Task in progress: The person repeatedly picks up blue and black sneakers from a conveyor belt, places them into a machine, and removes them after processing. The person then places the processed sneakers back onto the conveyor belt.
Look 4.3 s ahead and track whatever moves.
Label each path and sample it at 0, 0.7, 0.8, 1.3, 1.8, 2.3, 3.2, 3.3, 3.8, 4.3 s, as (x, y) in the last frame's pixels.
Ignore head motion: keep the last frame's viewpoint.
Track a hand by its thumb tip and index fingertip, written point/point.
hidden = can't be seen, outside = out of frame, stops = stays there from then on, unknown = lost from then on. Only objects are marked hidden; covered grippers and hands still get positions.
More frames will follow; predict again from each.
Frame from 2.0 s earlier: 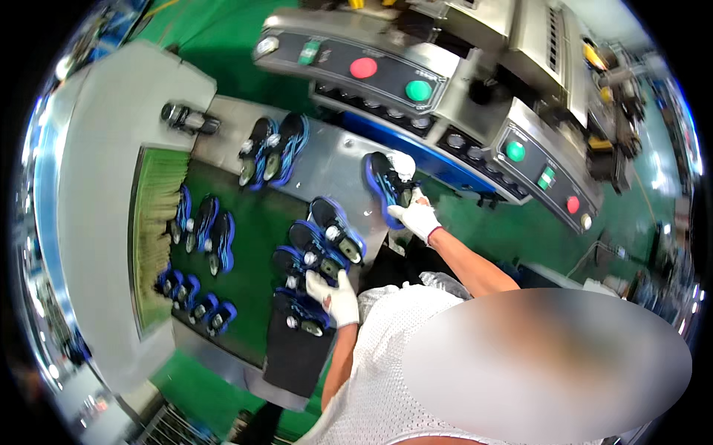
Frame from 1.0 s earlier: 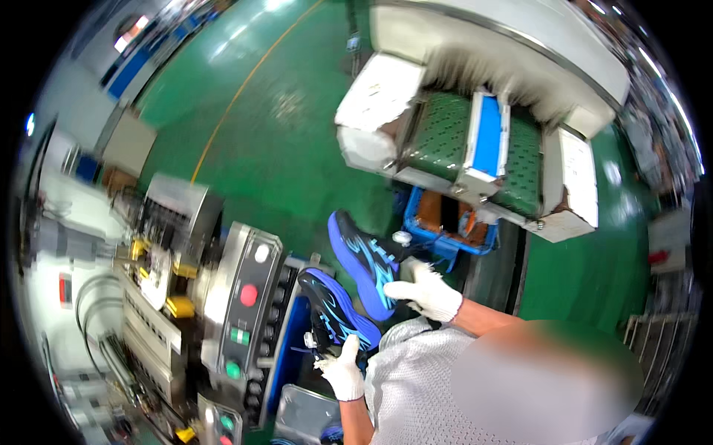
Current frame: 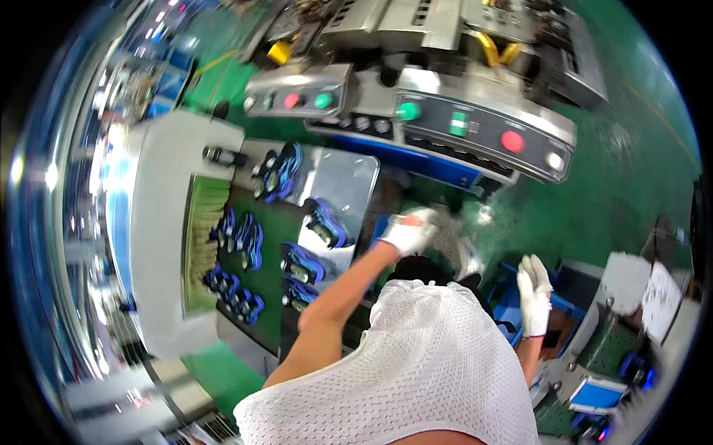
blue and black sneaker: (325, 222) (325, 222) (325, 222) (325, 222) (326, 224) (327, 226) hidden hidden hidden (317, 203)
blue and black sneaker: hidden hidden hidden (307, 27) (307, 27) (307, 27) (325, 25) (325, 27) (245, 65) (301, 258)
blue and black sneaker: (252, 246) (252, 246) (252, 246) (261, 256) (273, 215) (371, 87) (376, 69) (386, 79) (321, 38) (358, 31)
left hand: (433, 228)/(432, 216) (278, 279)/(268, 276) (277, 273)/(267, 271) (267, 263)/(256, 254) (271, 214)/(275, 193) (329, 232)/(315, 229) (334, 29)/(317, 22) (334, 30)/(319, 28) (258, 90)/(240, 84) (319, 273)/(299, 278)
right hand: (522, 274)/(532, 258) (189, 245)/(172, 221) (186, 240)/(168, 218) (273, 196)/(276, 173) (292, 189)/(289, 203) (364, 92)/(357, 98) (367, 82)/(382, 76) (380, 88)/(397, 79) (320, 38)/(329, 38) (348, 42)/(353, 39)

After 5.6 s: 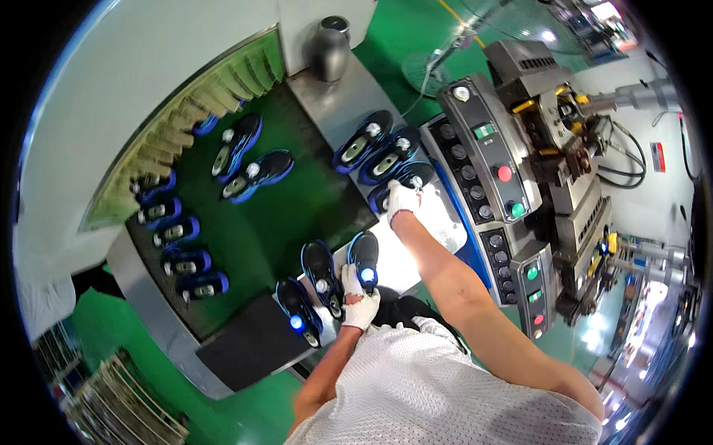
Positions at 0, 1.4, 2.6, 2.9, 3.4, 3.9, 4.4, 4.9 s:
blue and black sneaker: (402, 185) (430, 234) (452, 222) (452, 222) (444, 240) (425, 248) (390, 256) (390, 256)
blue and black sneaker: (362, 263) (371, 263) (382, 270) (382, 270) (387, 264) (365, 255) (357, 267) (357, 267)
blue and black sneaker: (203, 287) (203, 287) (203, 287) (203, 287) (203, 287) (203, 287) (203, 287) (221, 291)
left hand: (373, 289)/(350, 265) (377, 287)/(355, 251) (355, 212)/(338, 187) (361, 307)/(338, 279) (383, 281)/(349, 256) (376, 277)/(343, 257) (252, 301)/(227, 298) (199, 288)/(195, 288)
right hand: (391, 181)/(406, 187) (426, 242)/(444, 237) (471, 301)/(477, 261) (424, 243)/(444, 234) (425, 244)/(436, 242) (401, 271)/(413, 262) (442, 281)/(448, 261) (456, 303)/(465, 290)

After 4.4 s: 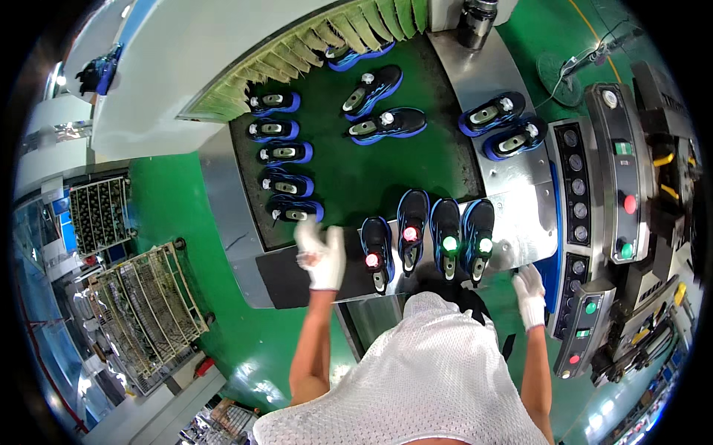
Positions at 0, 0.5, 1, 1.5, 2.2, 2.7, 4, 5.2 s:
blue and black sneaker: (478, 239) (478, 239) (478, 239) (478, 239) (478, 239) (478, 239) (485, 221) outside
blue and black sneaker: (295, 209) (305, 212) (564, 261) (584, 390) (602, 381) (639, 312) hidden hidden
blue and black sneaker: hidden hidden (647, 325) (647, 325) (645, 337) (536, 267) (507, 230) outside
left hand: (336, 228)/(313, 218) (287, 201)/(283, 201) (562, 299)/(572, 296) (642, 331)/(655, 312) (647, 335)/(654, 319) (527, 280)/(522, 244) (483, 246)/(469, 222) outside
right hand: (515, 281)/(528, 264) (519, 308)/(531, 299) (540, 300)/(561, 290) (577, 412)/(587, 391) (599, 393)/(600, 387) (640, 306)/(634, 315) (497, 247)/(513, 248) outside

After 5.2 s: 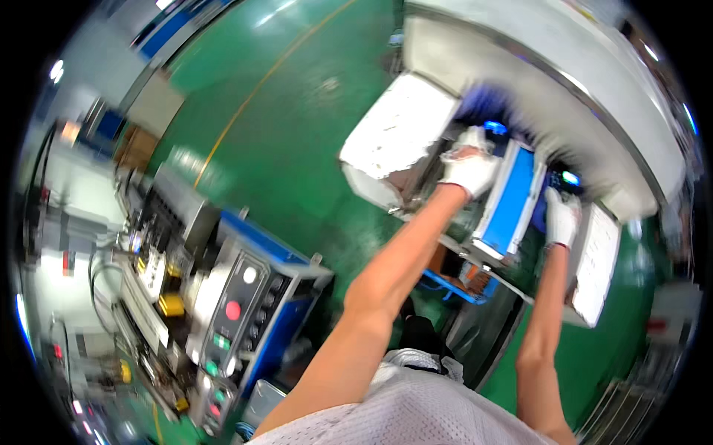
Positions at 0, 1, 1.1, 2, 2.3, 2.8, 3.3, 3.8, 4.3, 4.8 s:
blue and black sneaker: hidden hidden hidden (148, 356) (148, 356) (153, 350) (190, 428) (311, 435) (303, 442) (302, 434)
blue and black sneaker: outside outside outside (212, 443) (148, 399) (173, 357) (138, 384) (152, 337) (147, 357) hidden
left hand: (492, 165)/(476, 137) outside outside outside (162, 397)/(150, 395) (148, 348)/(142, 353) (195, 432)/(185, 440) (309, 433)/outside (300, 435)/outside outside
right hand: (547, 189)/(568, 192) (333, 334)/(330, 319) (333, 333)/(329, 318) (218, 431)/(223, 427) (165, 397)/(168, 393) (195, 371)/(195, 347) (141, 377)/(141, 372) (156, 341)/(157, 337) (150, 368)/(146, 360) (229, 359)/(218, 352)

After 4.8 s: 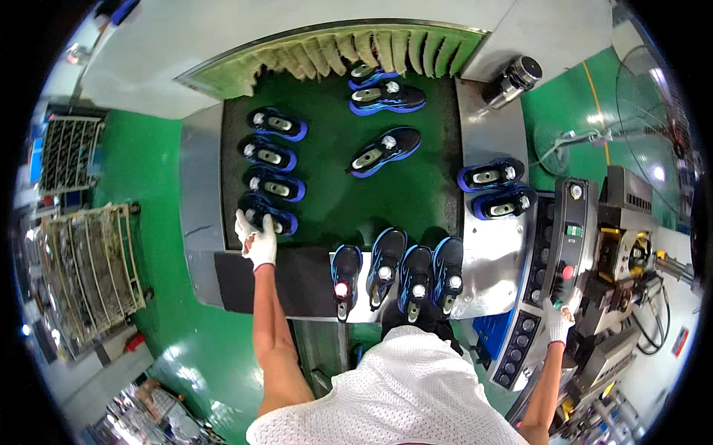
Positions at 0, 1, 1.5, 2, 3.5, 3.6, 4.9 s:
blue and black sneaker: (387, 267) (387, 267) (387, 267) (387, 267) (387, 267) (387, 267) (373, 245)
blue and black sneaker: hidden hidden (589, 390) (589, 390) (496, 299) (492, 286) (491, 274)
blue and black sneaker: (271, 217) (523, 366) (520, 428) (520, 430) (577, 368) (579, 373) hidden
left hand: (264, 218)/(238, 213) (547, 387)/(572, 391) (555, 394)/(573, 387) (583, 386)/(594, 371) (486, 312)/(470, 292) (485, 298)/(471, 273) (367, 252)/(341, 241)
right hand: (542, 302)/(554, 294) (529, 388)/(532, 369) outside/(522, 429) (515, 444)/(522, 434) (582, 358)/(576, 363) (584, 362)/(581, 367) (477, 281)/(483, 286)

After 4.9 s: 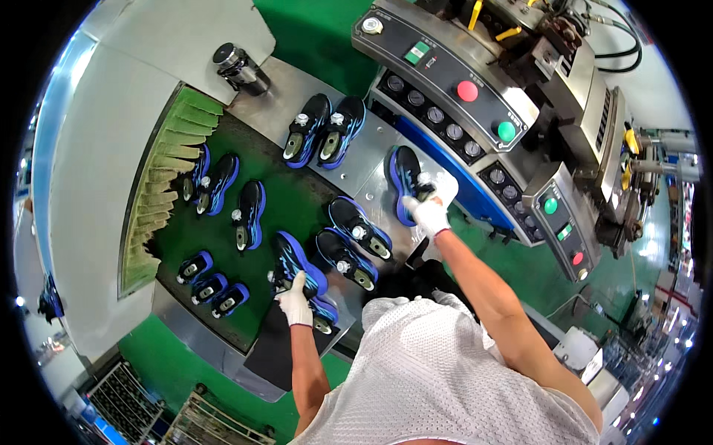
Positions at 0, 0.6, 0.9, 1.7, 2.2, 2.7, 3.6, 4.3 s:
blue and black sneaker: (296, 265) (516, 268) (562, 372) (570, 404) hidden hidden hidden hidden
blue and black sneaker: (346, 258) (346, 258) (346, 258) (346, 258) (346, 258) (330, 264) hidden hidden
blue and black sneaker: (360, 226) (360, 226) (360, 226) (360, 226) (360, 226) (350, 239) hidden hidden
blue and black sneaker: (407, 185) (533, 297) (540, 402) (544, 433) hidden hidden hidden hidden
blue and black sneaker: hidden hidden hidden hidden hidden hidden outside (519, 8)
blue and black sneaker: (250, 215) (250, 215) (250, 215) (250, 215) (250, 215) (250, 215) (383, 212) (618, 167)
left hand: (301, 272)/(286, 281) (488, 283)/(471, 258) (540, 364)/(554, 341) (537, 341)/(535, 332) (270, 247)/(264, 242) (359, 277)/(344, 264) (380, 201)/(370, 158) (496, 22)/outside
right hand: (407, 201)/(423, 196) (518, 310)/(516, 299) (528, 400)/(525, 396) (555, 368)/(560, 367) (484, 251)/(488, 233) (357, 266)/(364, 232) (431, 219)/(407, 204) (638, 192)/(610, 151)

